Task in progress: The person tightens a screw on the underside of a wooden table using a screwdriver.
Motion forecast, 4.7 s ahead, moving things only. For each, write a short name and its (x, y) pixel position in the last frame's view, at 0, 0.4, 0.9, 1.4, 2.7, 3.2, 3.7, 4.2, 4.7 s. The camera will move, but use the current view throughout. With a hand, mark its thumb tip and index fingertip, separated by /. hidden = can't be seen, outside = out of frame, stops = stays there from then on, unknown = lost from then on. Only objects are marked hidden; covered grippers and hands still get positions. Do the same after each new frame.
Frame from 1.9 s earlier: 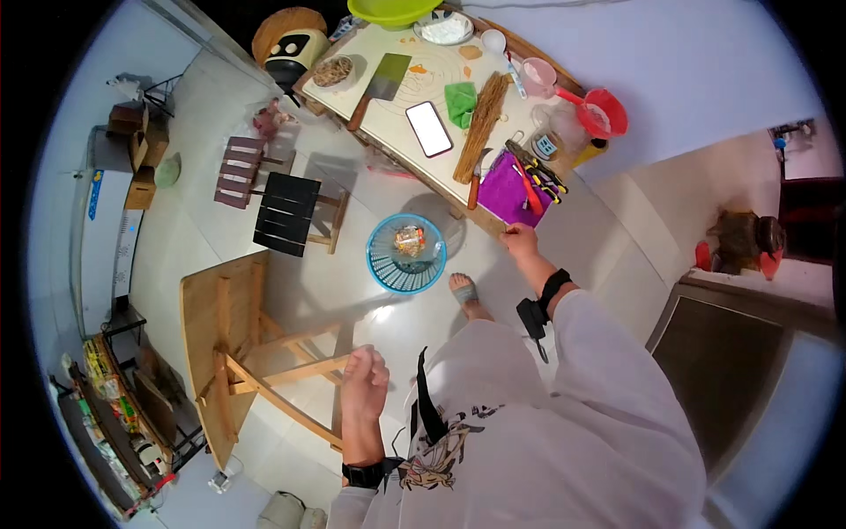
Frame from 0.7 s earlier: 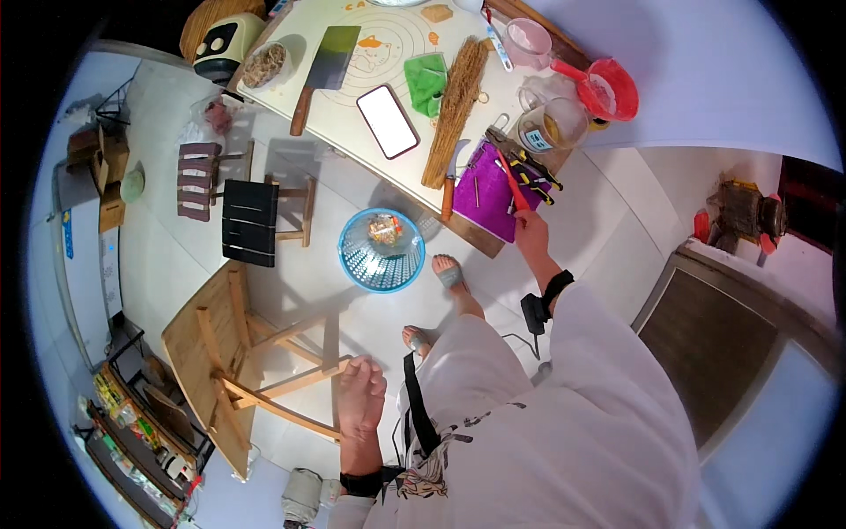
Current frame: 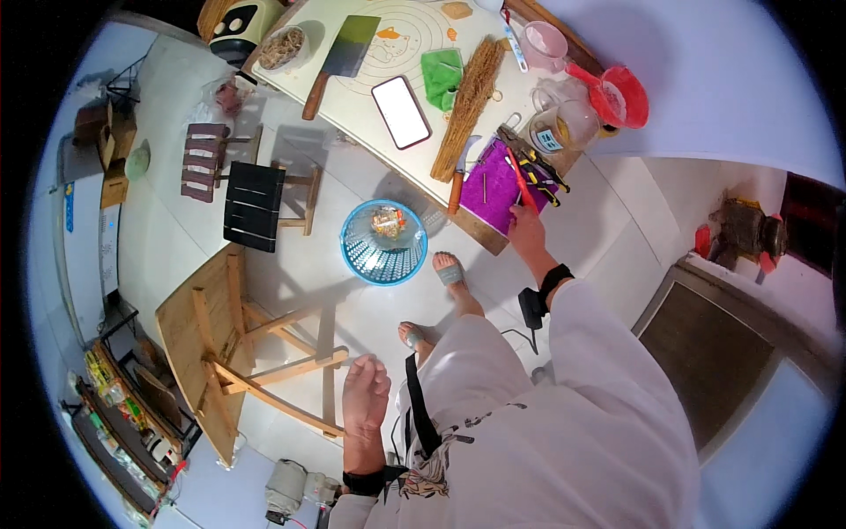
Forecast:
red screwdriver: (524, 189) (512, 180) (534, 177) (430, 257) (281, 470) (279, 446) (269, 444) (271, 437) (283, 431)
metal wing nut: hidden hidden hidden hidden (292, 508) (270, 484) (254, 468) (263, 468) (272, 447)
small metal fasteners: hidden hidden hidden hidden (293, 509) (272, 485) (257, 471) hidden hidden
left hand: (367, 364)/(368, 358) (362, 371)/(363, 365) (362, 363)/(369, 360) (331, 434)/(332, 427) (293, 507)/(290, 504) (264, 480)/(268, 479) (242, 459)/(252, 461) (250, 457)/(264, 462) (271, 456)/(276, 455)
right hand: (512, 224)/(512, 210) (517, 198)/(515, 188) (521, 199)/(520, 186) (416, 305)/(410, 296) (289, 507)/(288, 502) (271, 484)/(270, 481) (256, 476)/(255, 472) (266, 469)/(264, 464) (274, 461)/(276, 458)

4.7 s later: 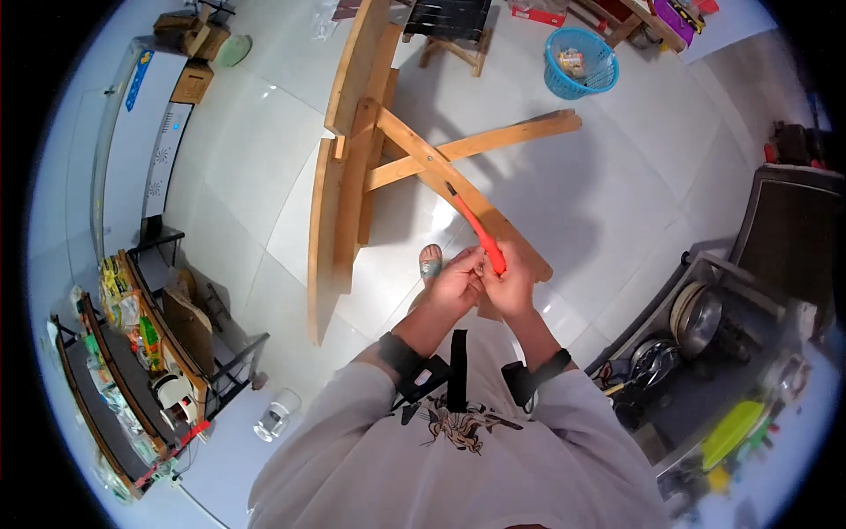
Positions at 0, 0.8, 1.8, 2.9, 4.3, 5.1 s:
red screwdriver: (480, 231) (498, 209) (519, 183) (456, 258) (444, 276) (443, 279)
metal wing nut: (470, 250) (476, 237) (444, 156) (408, 176) (412, 173) (477, 195)
left hand: (476, 251)/(488, 245) (464, 221)/(470, 221) (431, 163)/(431, 157) (406, 172)/(404, 172) stops
right hand: (483, 259)/(489, 249) (495, 237)/(497, 221) (513, 209)/(521, 194) (467, 278)/(464, 261) (456, 285)/(459, 273) (458, 286)/(458, 276)

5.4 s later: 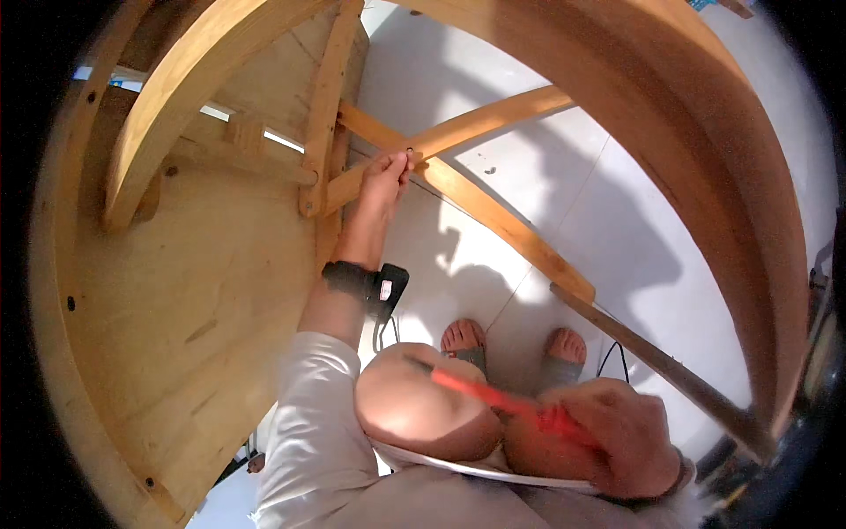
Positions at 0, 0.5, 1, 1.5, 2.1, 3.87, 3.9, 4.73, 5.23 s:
red screwdriver: (518, 405) (500, 242) (395, 269) (400, 263) (400, 245) (317, 289) (319, 288) (326, 287) (329, 287)
metal wing nut: (489, 171) (489, 171) (489, 171) (460, 160) (423, 149) (418, 167) stops
left hand: (401, 158)/(407, 166) (450, 215)/(461, 219) (374, 245)/(387, 248) (389, 235)/(399, 249) (383, 209)/(398, 221) (273, 246)/(292, 251) (276, 247)/(295, 251) (286, 245)/(306, 249) (288, 245)/(310, 250)
right hand: (564, 441)/(562, 403) (507, 280)/(510, 263) (535, 166)/(537, 163) (563, 170)/(567, 169) (427, 146)/(428, 143) (424, 167)/(412, 168) (424, 168)/(413, 169) (420, 172)/(404, 171) (415, 176)/(409, 169)

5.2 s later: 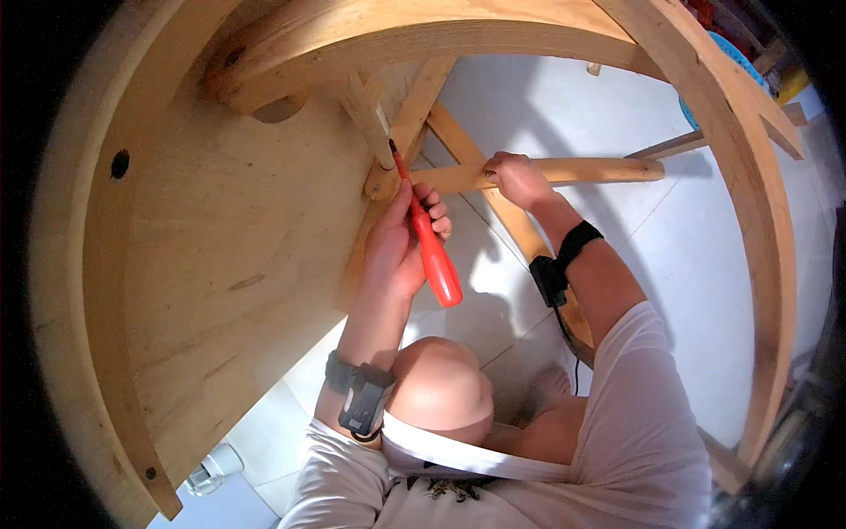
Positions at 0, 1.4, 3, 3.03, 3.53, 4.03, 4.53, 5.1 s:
right hand: (492, 178)/(487, 172) (488, 167)/(498, 169) (491, 172)/(488, 169) (492, 172)/(487, 169) (494, 172)/(491, 168) (488, 170)/(495, 168) (497, 163)/(506, 163) (499, 174)/(488, 172)

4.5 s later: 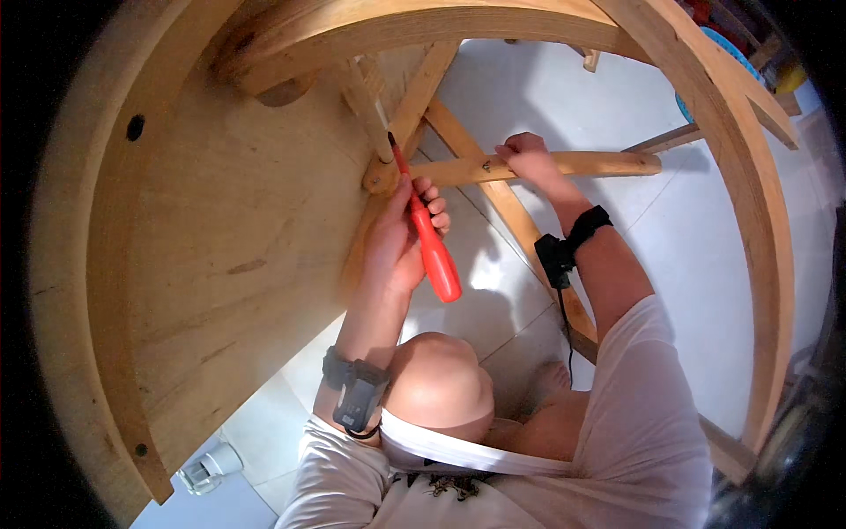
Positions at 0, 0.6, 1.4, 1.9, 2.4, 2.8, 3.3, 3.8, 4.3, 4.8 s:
right hand: (493, 157)/(502, 157) (494, 168)/(484, 165) (491, 167)/(486, 165) stops

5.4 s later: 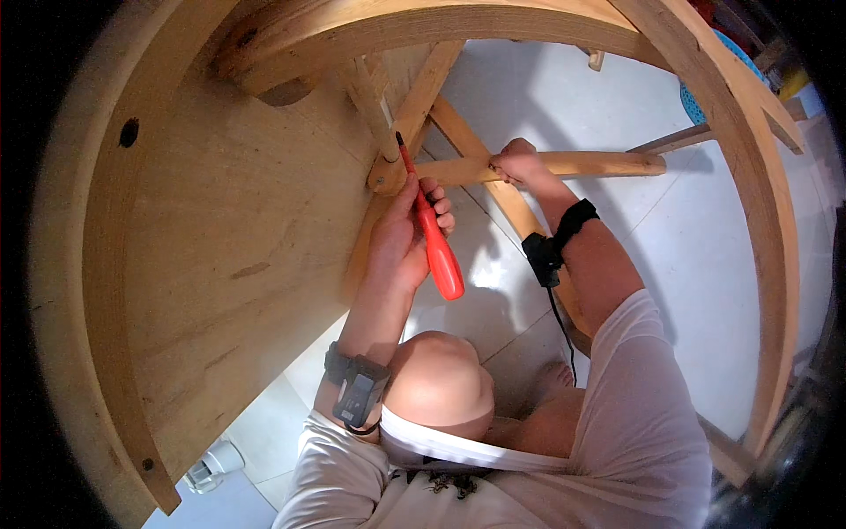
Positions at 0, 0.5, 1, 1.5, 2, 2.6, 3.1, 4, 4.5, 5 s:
red screwdriver: (429, 223) (429, 222) (430, 222) (432, 222) (427, 218) (448, 278) (485, 265) (492, 260) stops

